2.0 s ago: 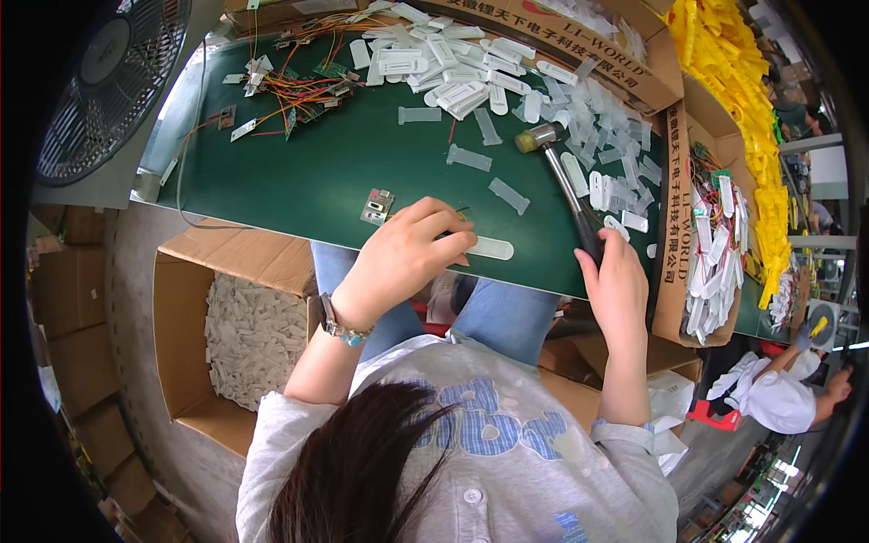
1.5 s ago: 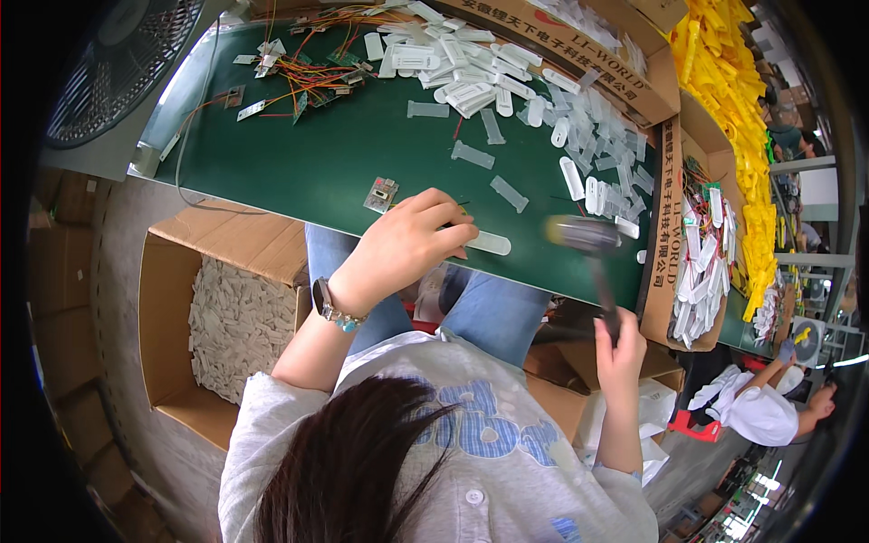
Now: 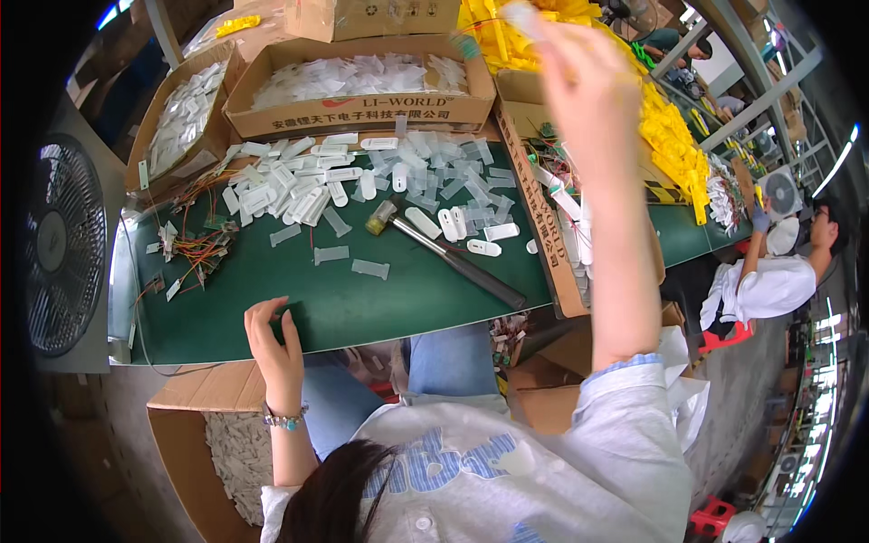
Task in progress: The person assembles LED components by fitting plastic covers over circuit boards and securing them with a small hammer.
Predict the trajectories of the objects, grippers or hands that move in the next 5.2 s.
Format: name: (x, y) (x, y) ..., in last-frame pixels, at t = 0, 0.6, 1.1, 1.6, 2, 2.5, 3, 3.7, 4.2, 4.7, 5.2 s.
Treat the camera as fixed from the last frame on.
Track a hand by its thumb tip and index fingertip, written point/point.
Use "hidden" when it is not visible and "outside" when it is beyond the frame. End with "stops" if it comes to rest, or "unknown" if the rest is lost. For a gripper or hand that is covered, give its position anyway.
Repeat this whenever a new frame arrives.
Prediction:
white LED module with wired circuit board: (521, 19) (561, 159) (580, 156) stops
white plastic LED housing: hidden hidden hidden (375, 283) (371, 284) (374, 285) (367, 300) (373, 306) stops
green circuit board with wires and LED strip: hidden hidden hidden hidden (166, 219) (160, 244) (262, 304) (266, 312) (268, 312) (274, 338) (272, 316)
left hand: (281, 316)/(277, 303) (291, 306)/(286, 286) (298, 301)/(293, 280) (174, 214)/(170, 208) (149, 189)/(150, 186) (113, 208)/(110, 201) (304, 310)/(306, 296) (328, 323)/(331, 302) (339, 329)/(339, 316) (342, 339)/(344, 328) (348, 328)/(341, 304)
right hand: (531, 46)/(523, 18) (523, 148)/(523, 141) (361, 163)/(361, 158) (389, 306)/(376, 281) (393, 307)/(382, 285) (396, 307)/(387, 294) (390, 310)/(382, 288) (395, 325)/(370, 311) (384, 329)/(366, 312) (390, 322)/(368, 311) (388, 323)/(368, 313)

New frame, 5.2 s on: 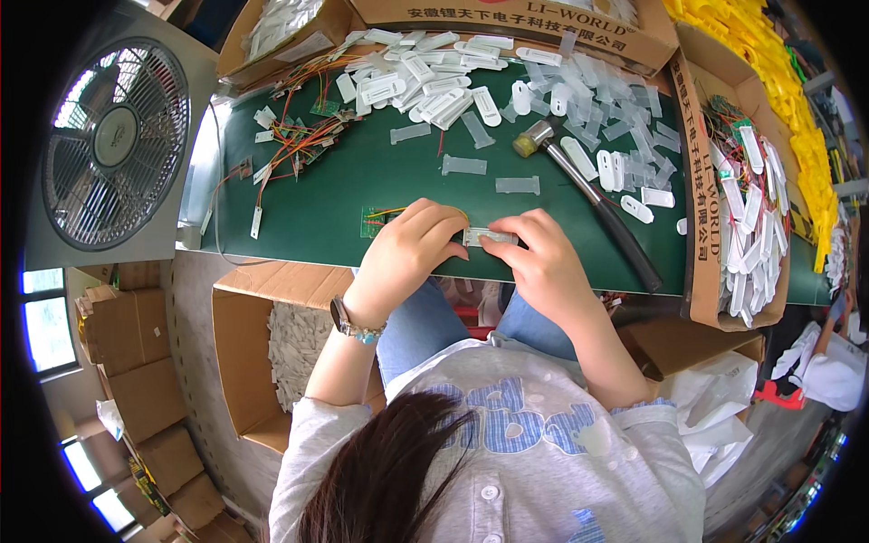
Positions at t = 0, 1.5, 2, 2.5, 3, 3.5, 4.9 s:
small hammer with black grip: (593, 197) (593, 197) (593, 197) (593, 197) (587, 196) (600, 234) (581, 200)
clear plastic cover: hidden hidden (554, 234) (494, 237) (497, 240) (500, 235) (494, 240)
left hand: (461, 253)/(461, 225) (474, 250)/(476, 234) (474, 255)/(478, 221) (476, 257)/(477, 218) (473, 256)/(472, 240) (476, 248)/(474, 234) (467, 254)/(459, 220)
right hand: (507, 259)/(488, 243) (621, 126)/(614, 109) (565, 246)/(557, 229) (513, 253)/(495, 237) (590, 237)/(606, 200) (597, 282)/(601, 271) (542, 251)/(539, 217)

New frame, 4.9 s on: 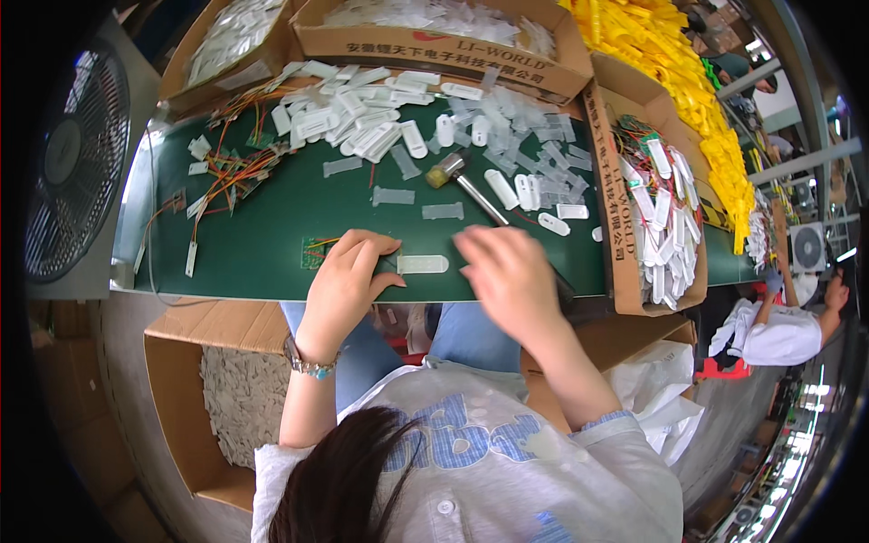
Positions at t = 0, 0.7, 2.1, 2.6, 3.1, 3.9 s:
white plastic LED housing: (422, 265) (714, 119) hidden hidden hidden hidden
green circuit board with wires and LED strip: (316, 252) (659, 85) (627, 124) stops
clear plastic cover: (422, 265) (714, 119) hidden hidden hidden hidden
white plastic LED housing: hidden hidden (418, 209) (439, 248) (435, 251) (436, 256)
green circuit board with wires and LED strip: hidden hidden hidden (239, 193) (180, 198) (280, 218)
left hand: (397, 281)/(389, 248) (375, 256)/(384, 218) (332, 253)/(337, 232) (210, 239)/(220, 221) (124, 178)/(129, 166) (314, 239)/(324, 224)
right hand: (468, 271)/(464, 239) (718, 133)/(717, 112) (433, 204)/(427, 197) (454, 258)/(444, 241) (453, 260)/(441, 243) (454, 266)/(444, 240)

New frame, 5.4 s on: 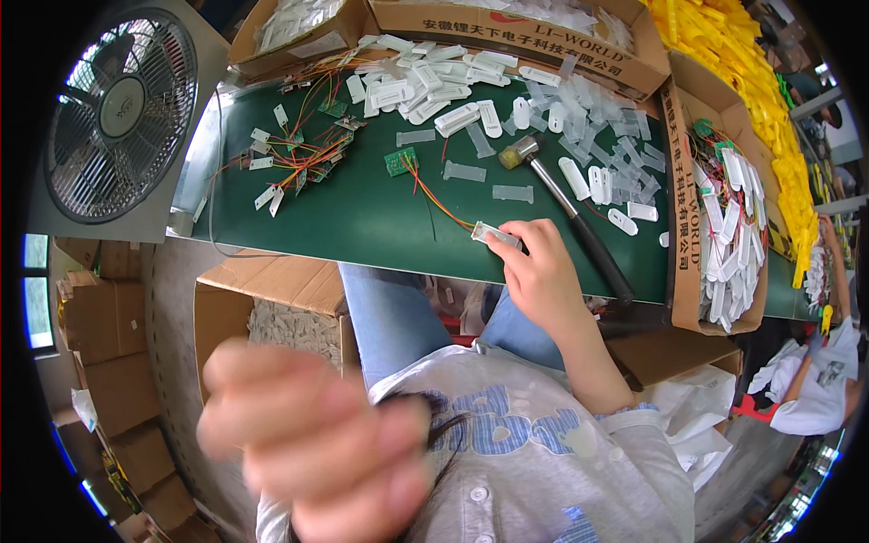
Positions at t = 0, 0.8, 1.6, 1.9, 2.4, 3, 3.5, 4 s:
green circuit board with wires and LED strip: (401, 162) (399, 164) (375, 224) (381, 208) (376, 223) (378, 227) (386, 210) (380, 218)
left hand: (388, 426)/(425, 487) (462, 252)/(472, 232) (454, 258)/(464, 246) (467, 246)/(467, 225) (463, 254)/(461, 245) (464, 250)/(468, 232) (464, 253)/(475, 225) (466, 252)/(474, 225)

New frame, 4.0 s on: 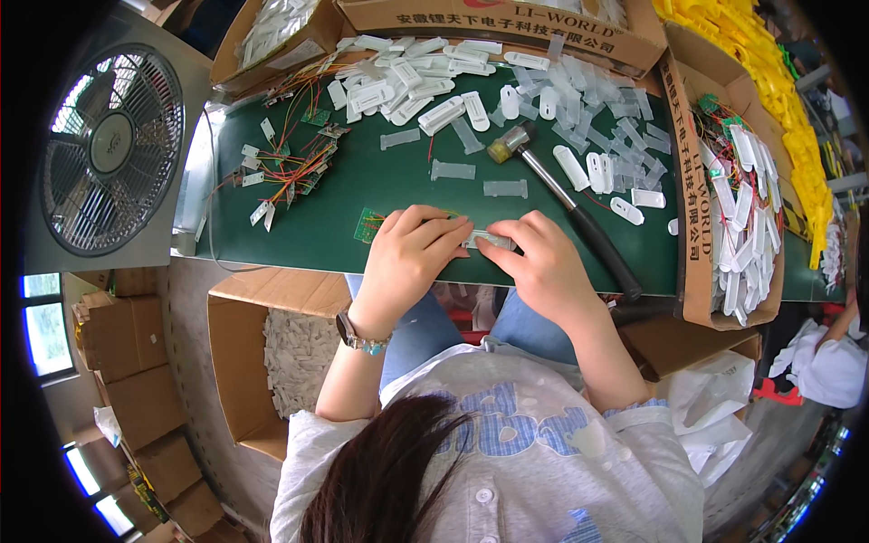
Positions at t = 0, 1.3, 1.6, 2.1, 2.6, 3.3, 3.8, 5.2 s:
small hammer with black grip: (569, 205) (569, 205) (569, 205) (569, 205) (569, 205) (569, 205) (569, 205) (603, 225)
clear plastic cover: hidden hidden (594, 92) (552, 184) (509, 238) (546, 245) (503, 239) (497, 238)
right hand: (506, 260)/(483, 241) (604, 104)/(606, 103) (591, 90)/(607, 88) (568, 192)/(562, 183) (538, 254)/(524, 232) (555, 257)/(544, 243) (538, 255)/(524, 239) (599, 291)/(606, 271)

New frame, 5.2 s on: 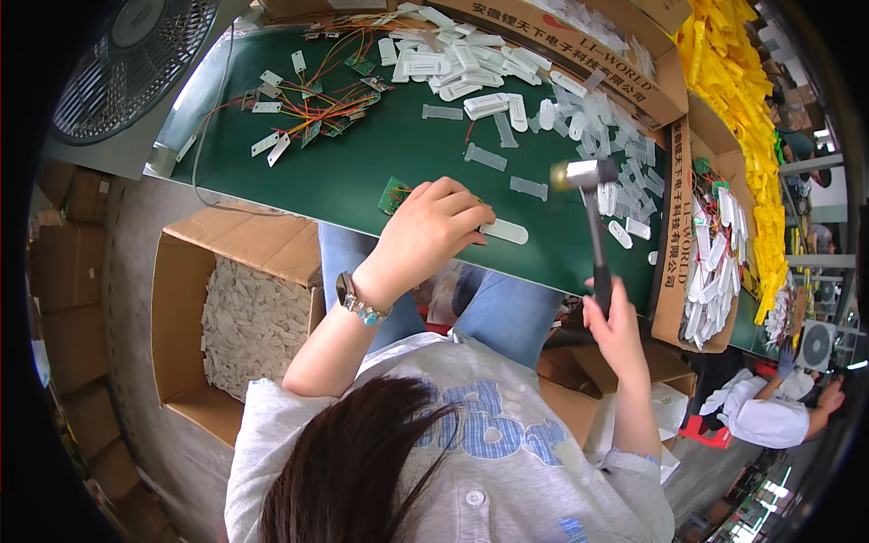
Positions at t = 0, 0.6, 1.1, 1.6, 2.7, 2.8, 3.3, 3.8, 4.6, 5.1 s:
small hammer with black grip: (596, 242) (651, 276) (587, 268) (595, 216) (601, 220) stops
white plastic LED housing: (505, 231) (504, 232) (504, 234) (497, 233) (721, 206) (707, 190) hidden hidden hidden hidden
green circuit board with wires and LED strip: (395, 197) (396, 199) (396, 201) (391, 200) (701, 155) (708, 155) hidden hidden hidden hidden
clear plastic cover: (505, 231) (504, 232) (504, 234) (497, 233) (721, 206) (707, 190) hidden hidden hidden hidden
white plastic LED housing: (486, 106) (486, 106) (486, 106) (486, 106) (486, 106) (486, 106) (486, 106) (481, 104) (503, 228) (503, 236)
left hand: (481, 241)/(485, 221) (482, 245)/(487, 216) (482, 249)/(478, 203) (467, 247)/(471, 203) (420, 183)/(423, 158) (424, 183)/(426, 159) (428, 185)/(438, 161) (434, 186)/(443, 167) (345, 168)/(342, 149) (274, 143)/(267, 124)
right hand: (581, 299)/(589, 283) (632, 312)/(643, 301) (589, 308)/(599, 291) (602, 261)/(612, 232) (722, 187)/(726, 180) (706, 177)/(707, 172) (568, 132)/(567, 128) (495, 106)/(491, 96) (514, 248)/(510, 237) (513, 254)/(508, 239)

